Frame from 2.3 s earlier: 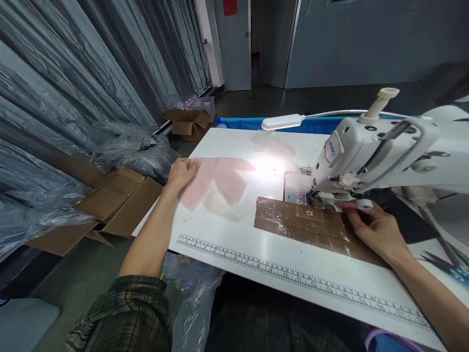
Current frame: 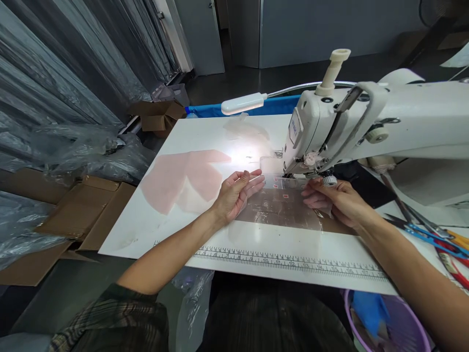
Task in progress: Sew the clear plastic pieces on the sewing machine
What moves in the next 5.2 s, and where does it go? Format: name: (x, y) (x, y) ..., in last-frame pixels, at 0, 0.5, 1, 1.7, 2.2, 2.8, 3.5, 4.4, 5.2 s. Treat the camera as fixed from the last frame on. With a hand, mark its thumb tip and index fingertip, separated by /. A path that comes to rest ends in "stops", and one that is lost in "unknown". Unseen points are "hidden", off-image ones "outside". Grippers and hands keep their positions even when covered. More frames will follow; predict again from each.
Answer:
sheer pale pink piece: (275, 210) (283, 209) (271, 220) (268, 214) (265, 214) (267, 213) (265, 212) (267, 205) (268, 203)
left hand: (252, 172)/(250, 179) (268, 202)/(270, 194) (267, 197)/(262, 196) (259, 198)/(252, 178) (253, 195)/(248, 177) (256, 190)/(250, 175) (256, 189)/(248, 174) (278, 193)/(284, 183) (280, 196)/(284, 181)
right hand: (306, 180)/(306, 191) (302, 199)/(317, 201) (275, 201)/(271, 196) (291, 205)/(280, 196) (289, 209)/(276, 198) (296, 205)/(280, 198) (298, 214)/(282, 209) (297, 210)/(282, 201) (298, 209)/(282, 201)

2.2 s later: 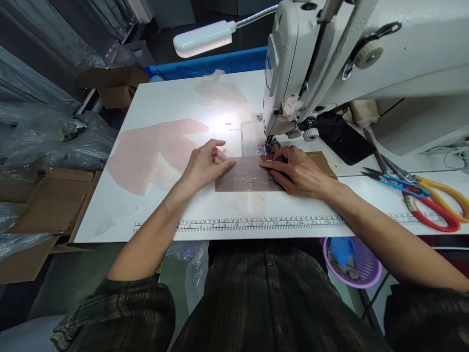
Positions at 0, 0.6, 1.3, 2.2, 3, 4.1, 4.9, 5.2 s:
sheer pale pink piece: (248, 183) (249, 182) (247, 180) (249, 174) (250, 172) (253, 163) (252, 158) (252, 155)
left hand: (234, 165)/(227, 147) (236, 159)/(229, 143) (236, 158)/(227, 144) (260, 160)/(266, 150) (262, 163)/(266, 148) (262, 173)/(264, 162) (264, 171)/(261, 174) (263, 169)/(262, 169)
right hand: (271, 175)/(259, 166) (278, 170)/(262, 165) (280, 178)/(264, 176) (279, 174)/(264, 168) (280, 174)/(264, 168) (279, 174)/(264, 164) stops

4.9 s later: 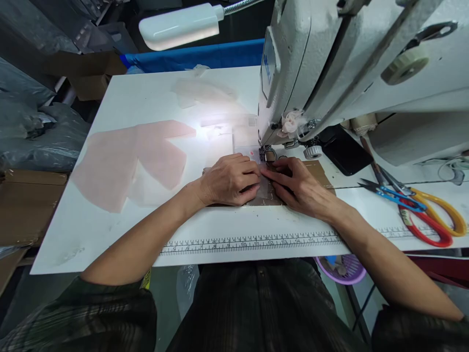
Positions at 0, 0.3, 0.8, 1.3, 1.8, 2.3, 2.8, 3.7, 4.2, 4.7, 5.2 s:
sheer pale pink piece: (245, 168) (246, 166) (248, 164) (251, 162) (250, 160) (248, 151) (243, 144) (243, 137) (242, 135) (241, 132) (238, 123)
left hand: (258, 184)/(256, 186) (258, 182)/(257, 180) (257, 191)/(258, 191) (260, 188)/(261, 191) (259, 191)/(258, 192) (257, 196)/(260, 190) (256, 190)/(260, 177) (255, 183)/(260, 167) (256, 181)/(259, 161) (256, 181)/(260, 159) (245, 119)/(237, 130)
right hand: (275, 187)/(259, 173) (276, 185)/(261, 172) (283, 169)/(273, 168) (280, 174)/(263, 168) (280, 176)/(262, 171) (278, 177)/(262, 173) (279, 177)/(260, 168) (282, 174)/(266, 163) (284, 168)/(273, 162) unknown

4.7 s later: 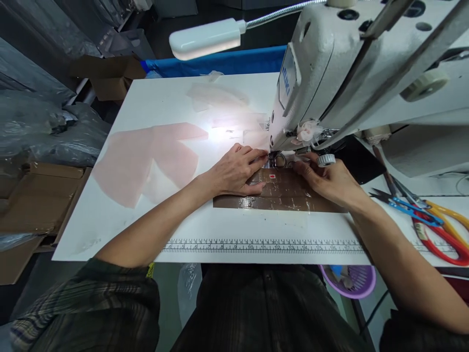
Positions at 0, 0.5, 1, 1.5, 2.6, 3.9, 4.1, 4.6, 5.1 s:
sheer pale pink piece: (253, 137) (249, 127) (232, 114) (232, 114) (234, 105) stops
left hand: (264, 184)/(269, 164) (257, 124)/(248, 134) (229, 122)/(229, 109) (181, 128)/(186, 126) (213, 110)/(220, 112) (121, 148)/(124, 146) (120, 150)/(128, 152) (116, 147)/(123, 145) (118, 150)/(126, 150)

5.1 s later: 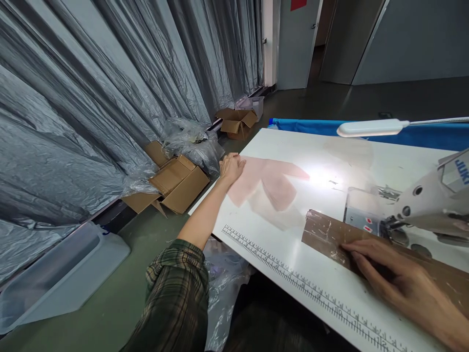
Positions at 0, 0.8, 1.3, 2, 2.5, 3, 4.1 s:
sheer pale pink piece: (251, 181) (252, 182) (252, 181) (252, 182) (264, 195) (367, 290) (384, 271)
left hand: (242, 163)/(244, 165) (244, 161)/(244, 160) (246, 163)/(241, 144) (243, 161)/(243, 162) (272, 181)/(275, 184) (446, 326)/(468, 295) (382, 267)/(370, 252)
right hand: (354, 260)/(341, 248) (356, 266)/(340, 251) (354, 264)/(341, 251) (354, 263)/(340, 252) (361, 243)/(346, 240) (374, 299)/(364, 284) (407, 262)/(404, 265)

